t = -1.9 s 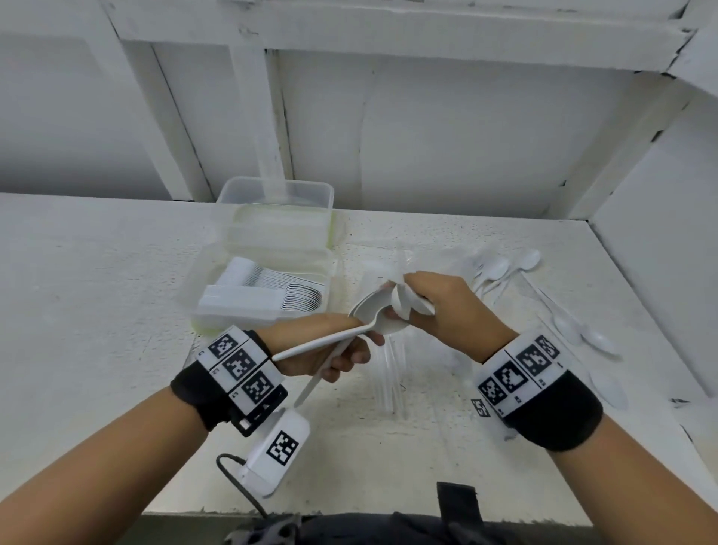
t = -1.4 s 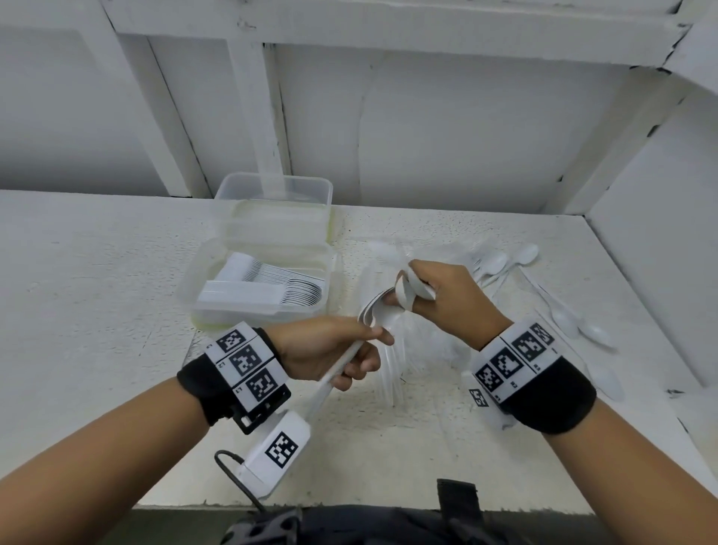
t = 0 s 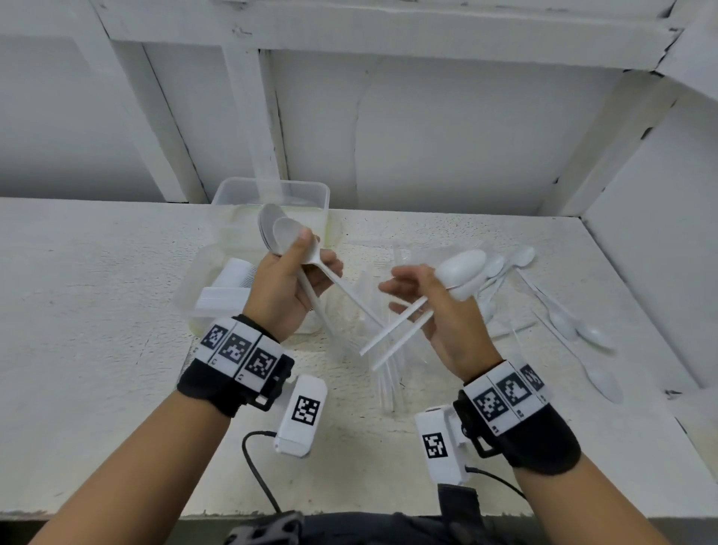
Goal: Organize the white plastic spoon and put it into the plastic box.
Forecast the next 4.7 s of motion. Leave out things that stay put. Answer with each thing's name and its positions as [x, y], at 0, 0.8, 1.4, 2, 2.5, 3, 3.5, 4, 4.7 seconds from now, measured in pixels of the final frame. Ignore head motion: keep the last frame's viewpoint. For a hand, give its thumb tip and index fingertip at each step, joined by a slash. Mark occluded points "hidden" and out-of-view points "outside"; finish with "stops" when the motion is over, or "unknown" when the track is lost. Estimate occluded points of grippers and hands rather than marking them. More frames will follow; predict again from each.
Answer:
stack of white plastic spoons: [303, 264] [355, 290] [320, 279] [354, 294] [364, 296] [363, 296] [361, 309] [365, 304] [367, 317]
left hand: [311, 227]/[320, 242] [378, 274]/[377, 303] [333, 255]/[336, 271] [360, 270]/[378, 279] [374, 286]/[381, 284] [373, 286]/[388, 288] [375, 298]/[385, 300] [376, 301]/[388, 301] [389, 308]/[397, 314]
right hand: [420, 264]/[394, 274] [376, 290]/[368, 297] [400, 286]/[399, 276] [379, 298]/[376, 294] [370, 296]/[372, 292] [373, 294]/[367, 284] [382, 274]/[383, 271] [384, 274]/[391, 278] [384, 268]/[375, 277]

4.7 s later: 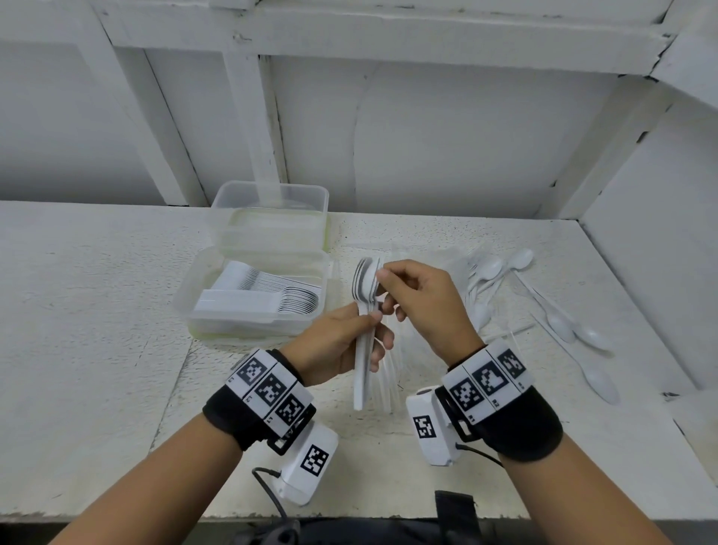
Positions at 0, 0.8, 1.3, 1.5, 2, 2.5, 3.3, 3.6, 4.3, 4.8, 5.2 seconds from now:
stack of white plastic spoons: [365, 319] [377, 308] [335, 303] [310, 288] [247, 265] [253, 287] [266, 287] [266, 287] hidden hidden hidden
left hand: [387, 310]/[394, 316] [386, 314]/[373, 334] [323, 293]/[301, 318] [299, 269]/[281, 291] [195, 242]/[199, 246] [196, 257]/[205, 251] [201, 229]/[207, 226] [286, 237]/[292, 233] [282, 279]/[275, 277] [279, 284]/[282, 280] [385, 249]/[386, 247]
right hand: [381, 270]/[373, 279] [387, 237]/[392, 263] [346, 310]/[342, 298] [322, 293]/[322, 284] [254, 262]/[253, 256] [257, 285]/[257, 281] [276, 257]/[272, 254] [340, 248]/[334, 246] [315, 302]/[326, 259] [314, 296]/[326, 262] [425, 274]/[419, 266]

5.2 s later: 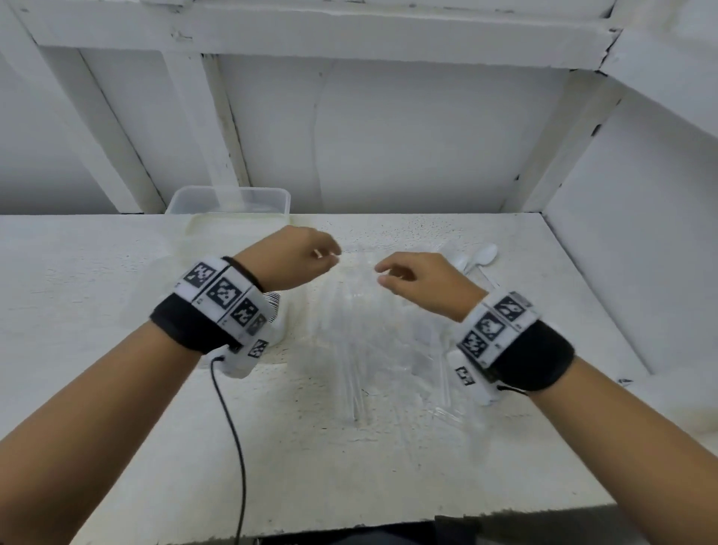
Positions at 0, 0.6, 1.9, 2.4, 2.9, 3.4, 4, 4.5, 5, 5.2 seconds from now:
bunch of white plastic spoons: hidden hidden [360, 318] [361, 290] [405, 260] [450, 270] [458, 262] [407, 236] [378, 251] [369, 259]
handful of white plastic spoons: [537, 351] [531, 342] [475, 302] [454, 297] [459, 295] [517, 255] [565, 257] [496, 269] [478, 257] [497, 255]
left hand: [341, 255]/[343, 252] [466, 333]/[453, 327] [357, 321]/[362, 313] [352, 296]/[365, 301] [403, 268]/[398, 278] [447, 293]/[433, 289] [454, 271]/[457, 270] [423, 253]/[457, 238] [415, 228]/[430, 247] [391, 231]/[415, 255]
right hand: [382, 278]/[377, 270] [533, 346]/[539, 347] [466, 309]/[480, 321] [459, 305]/[454, 310] [470, 299]/[467, 297] [506, 263]/[511, 263] [558, 252]/[550, 256] [489, 265]/[486, 265] [475, 254]/[482, 257] [487, 262]/[480, 269]

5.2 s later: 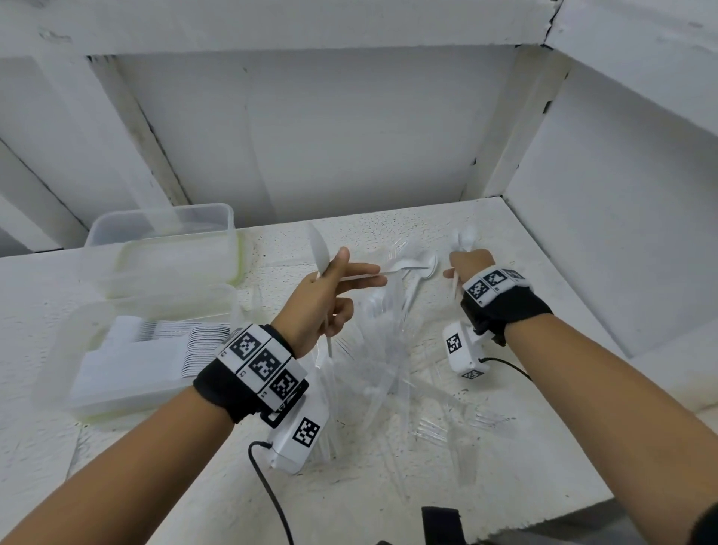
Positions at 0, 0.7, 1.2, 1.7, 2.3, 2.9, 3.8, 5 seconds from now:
bunch of white plastic spoons: [324, 281] [326, 289] [398, 261] [433, 271] [408, 230] [289, 332] [277, 383] [263, 361]
handful of white plastic spoons: [463, 253] [419, 257] [456, 237] [501, 267] [502, 236] [364, 271] [302, 286] [293, 328]
left hand: [344, 247]/[375, 269] [351, 260]/[378, 294] [410, 276]/[405, 290] [415, 287]/[408, 292] [419, 253]/[417, 253] [269, 289]/[302, 335] [262, 320]/[310, 336] [235, 294]/[275, 302]
right hand: [454, 259]/[448, 266] [405, 227]/[395, 260] [440, 248]/[440, 253] [479, 273]/[479, 275] [478, 226]/[471, 236] [328, 282]/[327, 271] [270, 323]/[280, 314] [292, 344]/[288, 349]

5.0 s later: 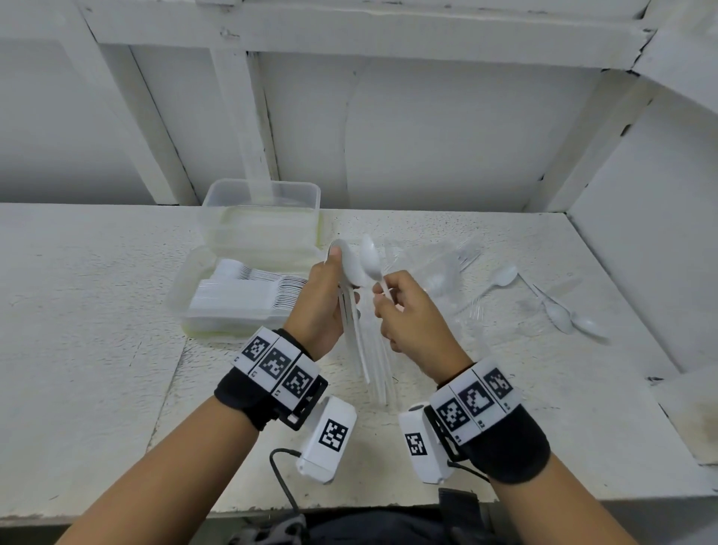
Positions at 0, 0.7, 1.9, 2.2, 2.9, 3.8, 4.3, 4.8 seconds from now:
bunch of white plastic spoons: [349, 301] [338, 295] [340, 316] [343, 338] [339, 312] [280, 270] [240, 255] [244, 275]
left hand: [337, 242]/[362, 259] [337, 257]/[341, 260] [370, 288]/[356, 263] [382, 311]/[370, 281] [362, 320]/[342, 334] [282, 269]/[278, 260] [188, 261]/[187, 259] [191, 256]/[194, 262]
right hand: [375, 291]/[374, 292] [377, 291]/[368, 264] [362, 249]/[355, 241] [349, 259]/[358, 275] [348, 308]/[339, 285] [301, 267]/[299, 267] [256, 251]/[251, 250] [259, 268]/[259, 273]

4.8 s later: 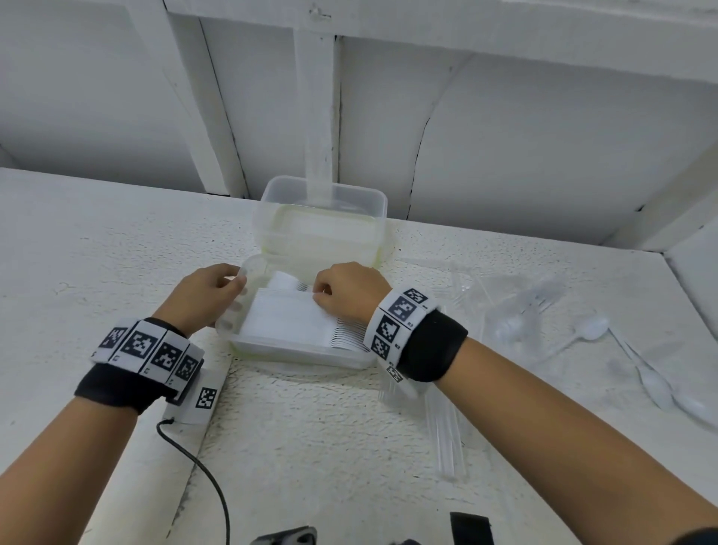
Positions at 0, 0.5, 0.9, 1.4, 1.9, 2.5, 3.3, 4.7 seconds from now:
bunch of white plastic spoons: [301, 297] [304, 296] [304, 296] [331, 301] stops
white plastic spoon: [576, 338] [576, 338] [576, 338] [576, 338] [576, 338] [581, 328] [618, 301] [561, 268]
white plastic spoon: [675, 396] [675, 396] [675, 396] hidden hidden hidden outside [666, 294]
left hand: [247, 270]/[247, 273] [248, 270]/[247, 273] [247, 270]/[247, 274] [332, 252]/[334, 238] [585, 331]/[575, 328] [566, 342]/[562, 345] [602, 310]/[588, 321] [567, 279]/[572, 287]
right hand: [318, 290]/[315, 293] [321, 291]/[318, 296] [323, 289]/[321, 295] [427, 276]/[419, 269] [640, 359]/[628, 358] [697, 377]/[680, 372] outside [640, 294]/[625, 312]

